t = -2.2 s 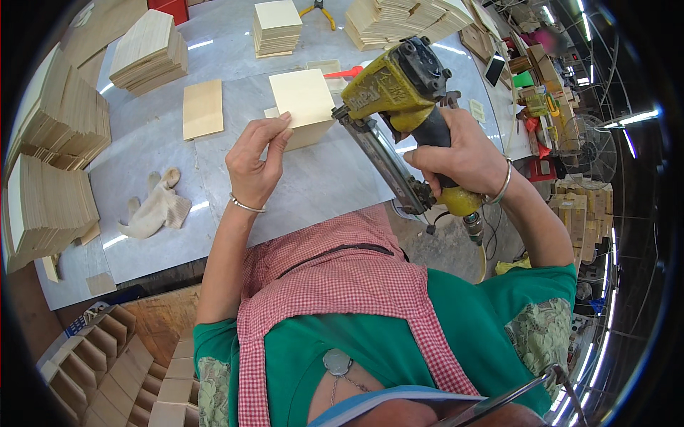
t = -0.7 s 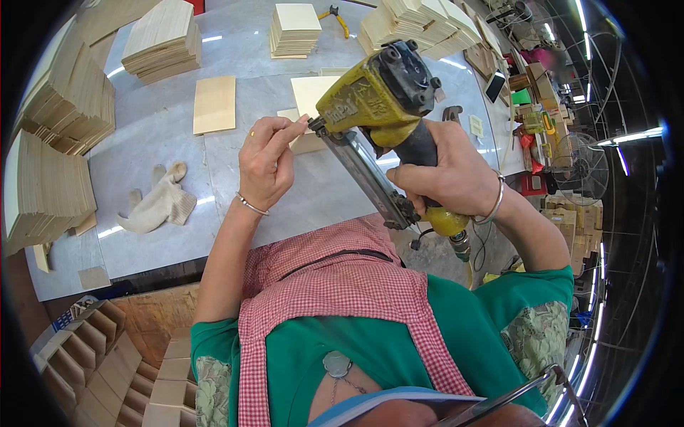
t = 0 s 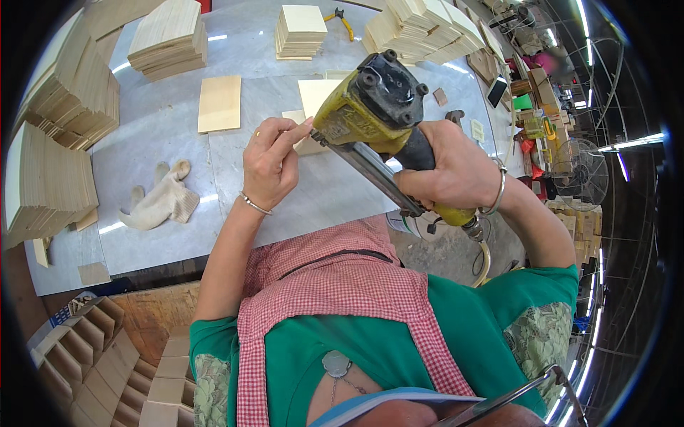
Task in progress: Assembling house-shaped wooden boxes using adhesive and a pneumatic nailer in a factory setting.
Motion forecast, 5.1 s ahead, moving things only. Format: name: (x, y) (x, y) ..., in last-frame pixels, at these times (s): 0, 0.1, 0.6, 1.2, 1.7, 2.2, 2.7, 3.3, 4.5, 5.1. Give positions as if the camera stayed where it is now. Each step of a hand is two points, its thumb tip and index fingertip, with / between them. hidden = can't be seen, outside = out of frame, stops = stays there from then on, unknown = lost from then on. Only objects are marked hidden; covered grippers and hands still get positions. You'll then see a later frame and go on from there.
yellow pneumatic nail gun: (387, 133) (393, 132) (429, 137) (417, 145) stops
U-shaped wooden box frame: (310, 115) (312, 111) (302, 123) (320, 128) (309, 134) stops
white glue bottle with red nozzle: (380, 85) (380, 85) (380, 85) (380, 85) (380, 85) (380, 85) (380, 85) (388, 91) (387, 101) (358, 95)
left hand: (286, 149)/(310, 123) (286, 148)/(311, 122) (291, 156)/(288, 145) (324, 149)/(337, 132) (366, 187)/(363, 187) (355, 198)/(352, 200) (306, 200)/(306, 201) (284, 179)/(285, 180) (248, 165)/(240, 165) (235, 187)/(232, 188)
right hand: (408, 180)/(404, 167) (413, 178)/(409, 164) (432, 160)/(440, 145) (400, 152)/(427, 133) (374, 190)/(388, 163) (368, 203)/(377, 179) (393, 153)/(393, 135) (394, 92)/(398, 80) (411, 83)/(400, 69) (376, 78)/(369, 60)

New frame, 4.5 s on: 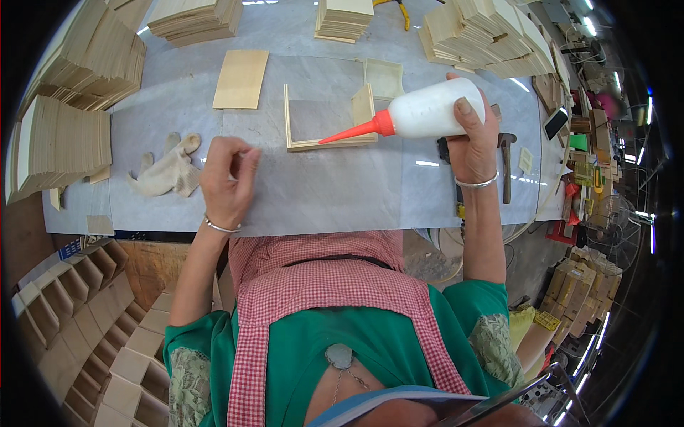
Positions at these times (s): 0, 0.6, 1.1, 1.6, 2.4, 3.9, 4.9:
white glue bottle with red nozzle: (425, 112) (391, 100) (389, 90) (386, 64) (401, 75) (436, 117) (465, 132)
left hand: (258, 152)/(249, 150) (245, 170)/(241, 171) (245, 170)/(242, 171) (245, 172)/(242, 173) (245, 172)/(243, 172) (244, 168)/(240, 170) (238, 168)/(235, 170)
right hand: (459, 98)/(451, 76) (416, 82)/(415, 58) (411, 71)/(412, 48) (407, 44)/(409, 28) (430, 55)/(421, 44) (461, 102)/(461, 85) (491, 120)/(488, 105)

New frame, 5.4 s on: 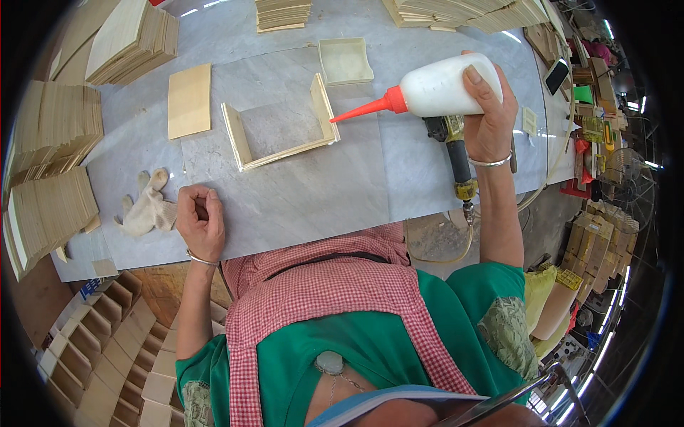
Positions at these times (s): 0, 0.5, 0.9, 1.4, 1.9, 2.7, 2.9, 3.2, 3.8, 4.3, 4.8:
white glue bottle with red nozzle: (440, 89) (432, 57) (427, 44) (414, 86) (387, 96) (432, 101) (440, 101) (446, 83) (431, 61) (435, 53) (420, 62)
right hand: (468, 71)/(467, 55) (460, 39)/(456, 28) (456, 26)/(455, 17) (453, 60)/(440, 42) (415, 75)/(415, 47) (461, 82)/(460, 57) (469, 82)/(466, 60) (482, 66)/(470, 52) (462, 43)/(456, 38) (464, 36)/(450, 35) (443, 40)/(425, 52)

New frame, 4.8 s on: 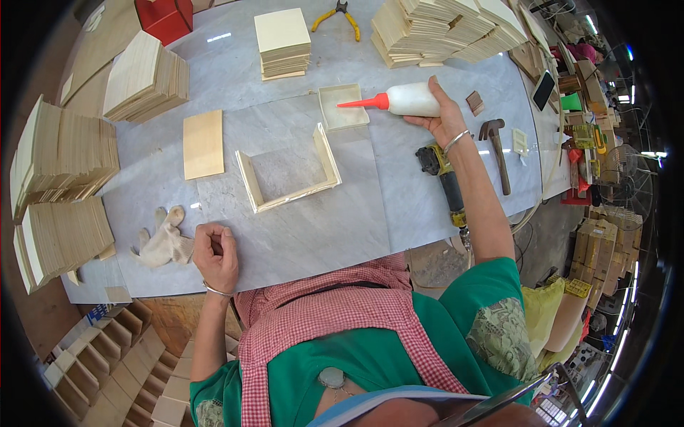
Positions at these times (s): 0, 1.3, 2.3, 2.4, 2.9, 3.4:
house-shaped wooden panel: (131, 73) (131, 73) (137, 60) (140, 56) (132, 67) (140, 61)
left hand: (224, 230)/(222, 234) (135, 88)/(116, 79) (164, 73)/(129, 64) (163, 74)/(127, 65) (147, 79)/(116, 68) (156, 95)/(121, 65)
right hand: (430, 76)/(415, 89) (371, 207)/(367, 203) (371, 205)/(366, 201) (369, 205)/(365, 201) (363, 203)/(359, 199) (358, 200)/(356, 196)

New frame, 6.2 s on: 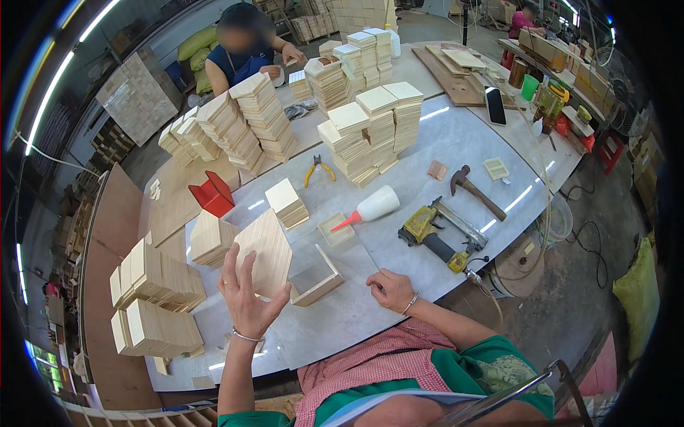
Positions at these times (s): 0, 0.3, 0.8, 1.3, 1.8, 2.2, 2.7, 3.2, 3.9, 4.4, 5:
house-shaped wooden panel: hidden (264, 255) (273, 258) (317, 267) (315, 253) (299, 247) (305, 266) stops
right hand: (373, 286)/(371, 284) (373, 286)/(371, 284) (369, 292)/(366, 287) (349, 292)/(343, 289) (346, 257)/(341, 256) (328, 237)/(327, 231) (331, 250)/(331, 246) (326, 251)/(329, 245) (342, 277)/(345, 270) (346, 270)/(344, 265) (347, 274)/(345, 269)

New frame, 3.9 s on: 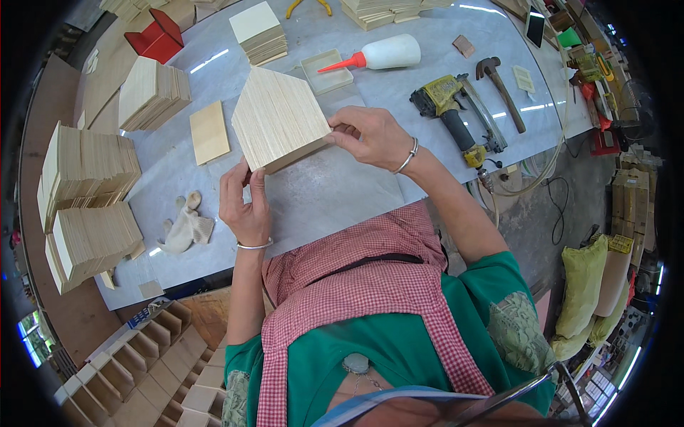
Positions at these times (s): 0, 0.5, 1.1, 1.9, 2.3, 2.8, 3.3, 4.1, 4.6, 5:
left hand: (259, 170)/(248, 159) (259, 171)/(248, 161) (257, 173)/(250, 161) (252, 173)/(246, 156) (260, 165)/(249, 151) (258, 165)/(253, 153) (262, 161)/(258, 149) (277, 165)/(264, 148) (261, 161)/(252, 151) (259, 162)/(251, 150)
right hand: (331, 138)/(335, 129) (337, 129)/(335, 121) (338, 134)/(336, 127) (338, 133)/(334, 123) (338, 136)/(335, 127) (322, 142)/(335, 128) (267, 119)/(271, 104) (199, 204)/(196, 196) (336, 138)/(341, 127) (336, 132)/(348, 129)

